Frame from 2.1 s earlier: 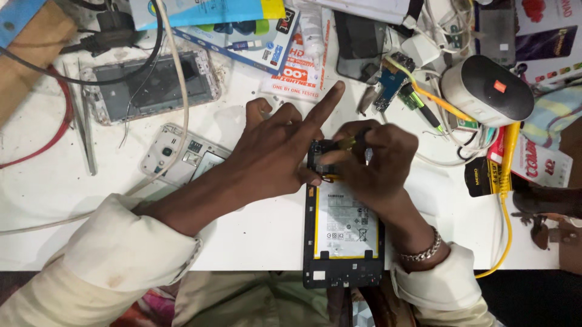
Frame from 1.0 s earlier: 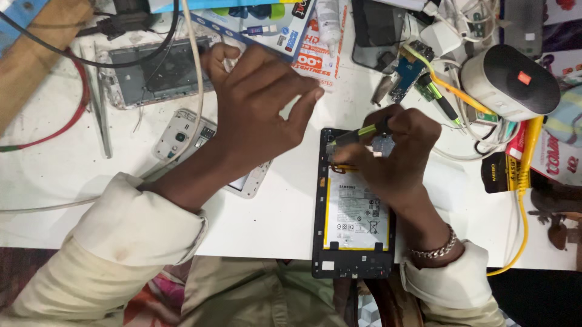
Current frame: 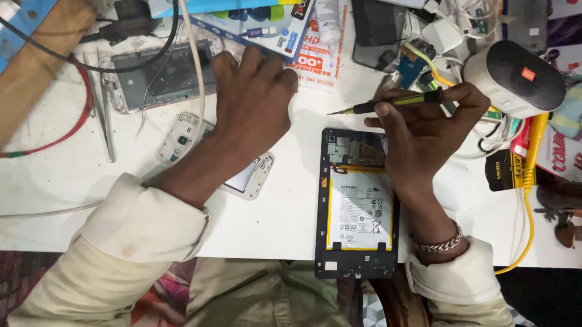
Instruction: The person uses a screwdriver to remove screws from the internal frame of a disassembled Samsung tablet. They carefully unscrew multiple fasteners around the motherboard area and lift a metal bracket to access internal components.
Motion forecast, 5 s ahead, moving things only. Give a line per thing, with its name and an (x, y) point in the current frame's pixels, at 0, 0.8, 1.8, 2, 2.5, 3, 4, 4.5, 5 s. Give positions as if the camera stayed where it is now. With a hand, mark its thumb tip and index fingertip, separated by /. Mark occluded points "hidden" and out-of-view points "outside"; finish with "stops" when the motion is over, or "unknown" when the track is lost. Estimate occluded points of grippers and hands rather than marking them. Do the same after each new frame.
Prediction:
black and green precision screwdriver: (389, 104) (406, 104) (410, 120) (410, 122) (400, 124) (400, 105) (362, 132) (362, 134) (357, 143)
left hand: (275, 97)/(286, 88) (329, 122)/(344, 86) (333, 126)/(355, 91) (333, 127)/(354, 94) (326, 126)/(349, 102) (323, 124)/(335, 117) (305, 142)/(334, 143) (302, 146)/(333, 141) (301, 135)/(323, 130)
right hand: (385, 102)/(440, 97) (409, 102)/(463, 90) (405, 121)/(468, 119) (402, 121)/(467, 121) (395, 120)/(451, 117) (394, 108)/(436, 93) (360, 133)/(392, 111) (358, 139)/(393, 116) (362, 151)/(385, 128)

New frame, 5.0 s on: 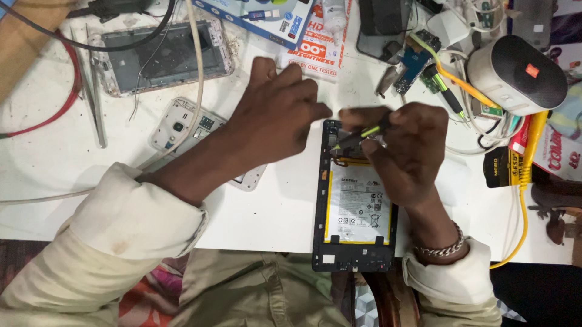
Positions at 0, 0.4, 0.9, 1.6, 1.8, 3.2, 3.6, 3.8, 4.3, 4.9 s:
black and green precision screwdriver: (364, 134) (372, 125) (361, 132) (368, 120) (375, 124) (367, 123) (369, 123) (388, 114) (405, 102) (392, 100)
left hand: (303, 123)/(326, 118) (298, 96)/(314, 85) (311, 126)/(332, 121) (308, 137)/(319, 132) (310, 143)/(318, 128) (314, 140)/(332, 137) (314, 146)/(331, 141) (316, 146)/(331, 142) (335, 152)/(333, 140) (280, 98)/(282, 92)
right hand: (368, 142)/(395, 120) (361, 136)/(405, 110) (347, 164)/(388, 128) (350, 131)/(397, 103) (363, 136)/(411, 108) (352, 147)/(400, 114) (369, 128)/(407, 106) (386, 119)/(432, 98) (409, 107)/(463, 84) (384, 107)/(431, 81)

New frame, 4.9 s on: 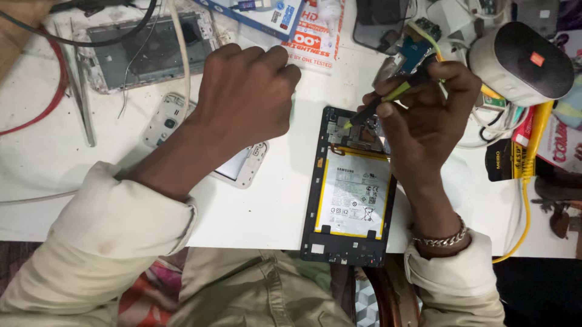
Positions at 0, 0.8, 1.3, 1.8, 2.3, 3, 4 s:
black and green precision screwdriver: (391, 94) (381, 96) (379, 97) (380, 95) (369, 101) (360, 113) (352, 116)
left hand: (274, 93)/(276, 87) (314, 144)/(315, 123) (315, 146)/(310, 126) (314, 143)/(310, 124) (313, 144)/(313, 122) (273, 28)/(272, 40) (310, 77)/(312, 78)
right hand: (382, 101)/(432, 74) (375, 102)/(421, 82) (371, 103)/(416, 85) (372, 100)/(418, 83) (361, 110)/(404, 91) (337, 120)/(388, 101) (341, 125)/(376, 109)

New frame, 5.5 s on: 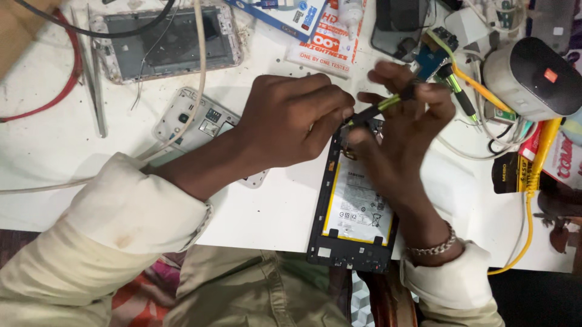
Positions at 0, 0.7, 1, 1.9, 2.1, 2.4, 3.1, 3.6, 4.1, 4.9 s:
black and green precision screwdriver: (382, 106) (385, 118) (380, 116) (445, 104) hidden hidden hidden hidden hidden hidden
left hand: (342, 108)/(346, 106) (336, 106)/(338, 104) (333, 110)/(340, 104) (309, 93)/(308, 95) (283, 90)/(288, 84) (284, 93)/(288, 83) (284, 94)/(290, 84) (345, 134)/(351, 120) (339, 144)/(351, 110) (341, 155)/(358, 117)
right hand: (351, 131)/(413, 102) (373, 125)/(419, 106) (362, 123)/(411, 103) (431, 107)/(479, 90) (422, 106)/(423, 98) (353, 158)/(336, 140) (344, 146)/(357, 129) (416, 129)/(391, 103) (398, 143)/(390, 119) (428, 122)/(409, 106)

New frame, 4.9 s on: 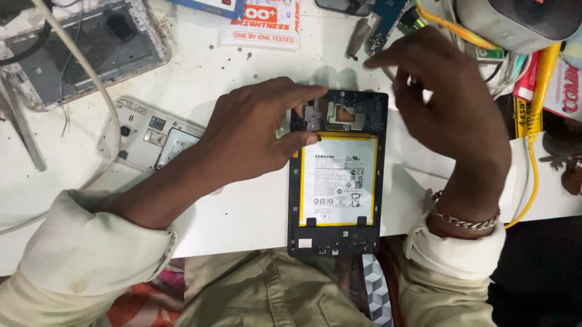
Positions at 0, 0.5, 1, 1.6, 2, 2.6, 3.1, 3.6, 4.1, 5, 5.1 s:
black and green precision screwdriver: hidden (397, 73) (393, 75) (386, 86) (377, 117) (369, 97) (366, 97) (371, 112) (380, 109) (373, 106) (374, 108)
left hand: (309, 138)/(321, 91) (304, 133)/(320, 83) (304, 136)/(315, 86) (304, 137)/(315, 97) (298, 135)/(313, 99) (296, 133)/(311, 100) (293, 135)/(311, 101) stops
right hand: (404, 82)/(378, 68) (390, 66)/(418, 37) (381, 59)/(415, 39) (373, 85)/(413, 51) (373, 118)/(398, 102) (369, 108)/(399, 74) (358, 117)/(403, 81) (367, 114)/(401, 95) (392, 102)/(422, 92) (360, 120)/(395, 84) (368, 120)/(399, 88)

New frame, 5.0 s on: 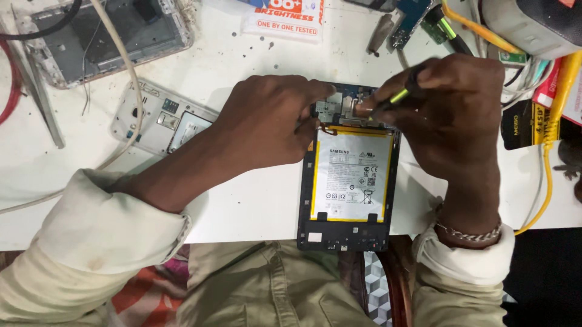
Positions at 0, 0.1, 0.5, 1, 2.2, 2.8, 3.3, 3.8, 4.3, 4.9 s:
black and green precision screwdriver: (396, 98) (397, 101) (408, 87) (401, 91) (404, 89) (395, 95) (402, 84) (405, 84) (405, 84) (458, 41)
left hand: (303, 125)/(328, 92) (304, 125)/(330, 92) (305, 127)/(332, 92) (303, 126)/(330, 91) (306, 128)/(330, 113) (312, 130)/(331, 117) (313, 131)/(331, 119) (318, 132)/(323, 124) (322, 128)/(326, 122) (344, 123)/(346, 123)
right hand: (380, 113)/(423, 76) (388, 113)/(427, 80) (387, 97)/(443, 60) (386, 105)/(433, 66) (388, 98)/(437, 63) (382, 107)/(433, 74) (384, 92)/(438, 64) (391, 90)/(438, 66) (394, 91)/(439, 68) (443, 60)/(524, 11)

